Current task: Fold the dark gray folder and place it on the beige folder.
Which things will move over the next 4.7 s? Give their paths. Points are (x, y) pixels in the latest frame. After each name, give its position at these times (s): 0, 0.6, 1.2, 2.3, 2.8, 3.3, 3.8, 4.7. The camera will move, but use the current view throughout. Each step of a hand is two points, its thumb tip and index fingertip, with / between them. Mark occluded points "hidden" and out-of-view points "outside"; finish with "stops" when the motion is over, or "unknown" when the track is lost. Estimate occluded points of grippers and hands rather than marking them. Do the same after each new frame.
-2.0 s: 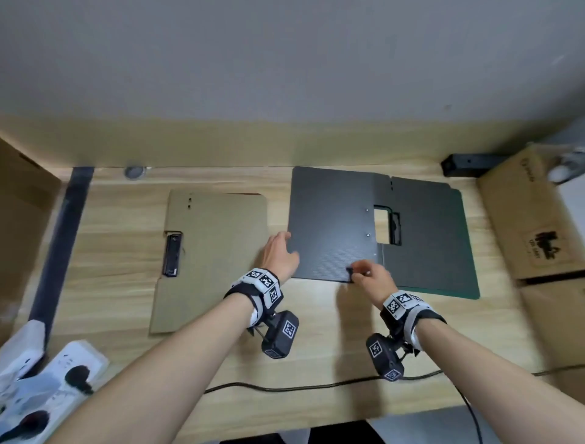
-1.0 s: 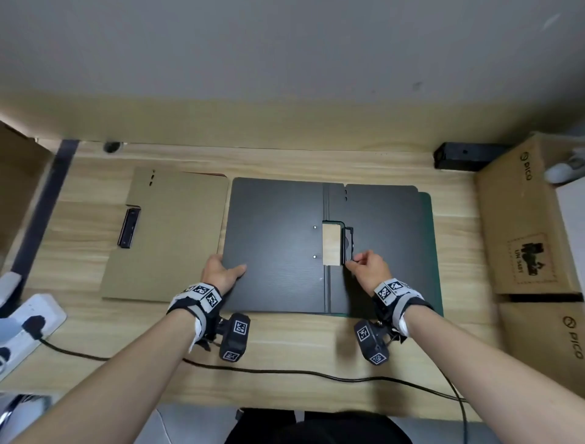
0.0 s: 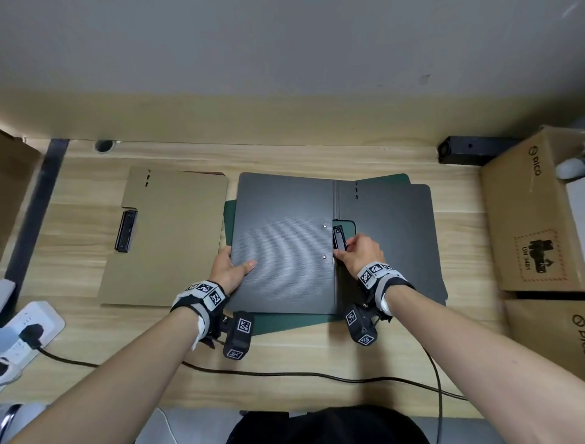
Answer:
dark gray folder: (333, 244) (313, 252) (313, 252) (323, 213) (358, 80) (260, 181) (288, 263) (283, 262)
left hand: (254, 262)/(244, 251) (231, 265)/(225, 249) (305, 308)/(314, 270) (304, 198)/(310, 197) outside (188, 207)/(185, 196) (184, 277)/(182, 273) (197, 268)/(186, 266)
right hand: (335, 249)/(347, 246) (389, 267)/(415, 261) (393, 270)/(428, 267) (436, 235)/(430, 243) (384, 180)/(377, 194) (360, 160)/(359, 165) (318, 193)/(322, 189) (304, 275)/(301, 242)

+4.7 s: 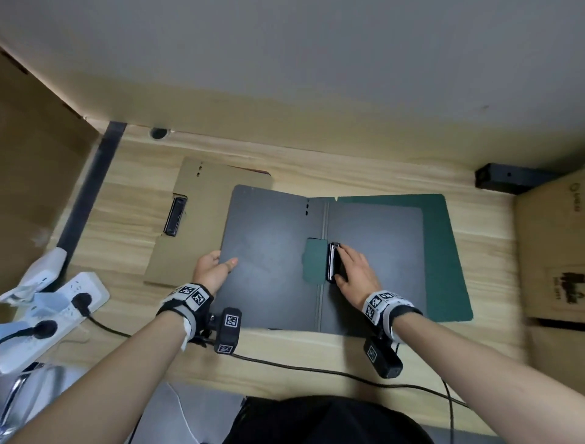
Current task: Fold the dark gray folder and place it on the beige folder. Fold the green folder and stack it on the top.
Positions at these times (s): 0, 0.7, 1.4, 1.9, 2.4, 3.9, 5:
dark gray folder: (322, 264) (335, 283) (413, 290) (382, 289) (271, 243) (212, 234) (212, 234)
green folder: (441, 258) (441, 258) (441, 258) (441, 258) (441, 258) (369, 296) (374, 327)
left hand: (238, 259)/(223, 256) (266, 252)/(264, 263) (361, 285)/(362, 275) (329, 295)/(327, 294) (233, 248)/(222, 238) (286, 275)/(278, 271) (255, 251)/(260, 237)
right hand: (340, 278)/(339, 247) (338, 294)/(339, 265) (431, 291)/(430, 284) (407, 311)/(412, 291) (306, 277)/(323, 252) (375, 293)/(383, 275) (349, 291)/(357, 267)

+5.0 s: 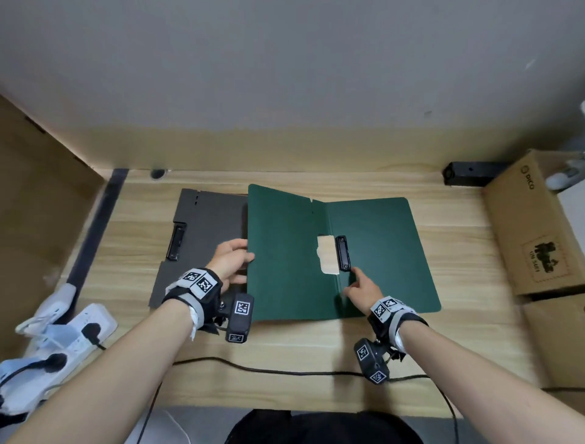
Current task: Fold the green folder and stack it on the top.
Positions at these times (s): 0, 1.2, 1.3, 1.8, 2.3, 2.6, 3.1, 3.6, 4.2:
green folder: (336, 256) (317, 249) (316, 253) (313, 251) (251, 247) (252, 252) (262, 255) (308, 278) (326, 195)
left hand: (251, 258)/(254, 246) (284, 281)/(278, 273) (285, 288)/(278, 281) (268, 278)/(260, 263) (178, 275)/(166, 260) (187, 267)/(156, 246) (213, 267)/(185, 258) (262, 270)/(247, 277) (278, 215)/(257, 191)
right hand: (344, 290)/(349, 268) (362, 264)/(365, 260) (362, 275)/(364, 273) (333, 273)/(340, 271) (242, 270)/(257, 272) (235, 269)/(259, 273) (260, 274)/(278, 268) (311, 299)/(323, 293) (342, 214)/(355, 200)

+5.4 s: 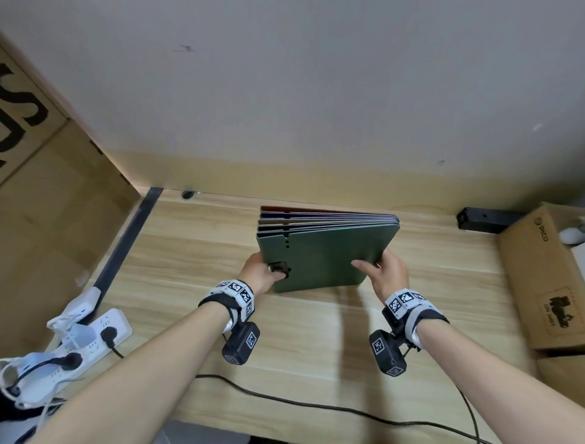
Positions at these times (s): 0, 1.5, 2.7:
green folder: (324, 256) (196, 247) (172, 228)
left hand: (285, 275)/(281, 259) (164, 240)/(161, 239) (139, 221)/(135, 212)
right hand: (353, 262)/(364, 257) (217, 244)/(233, 252) (200, 235)/(212, 231)

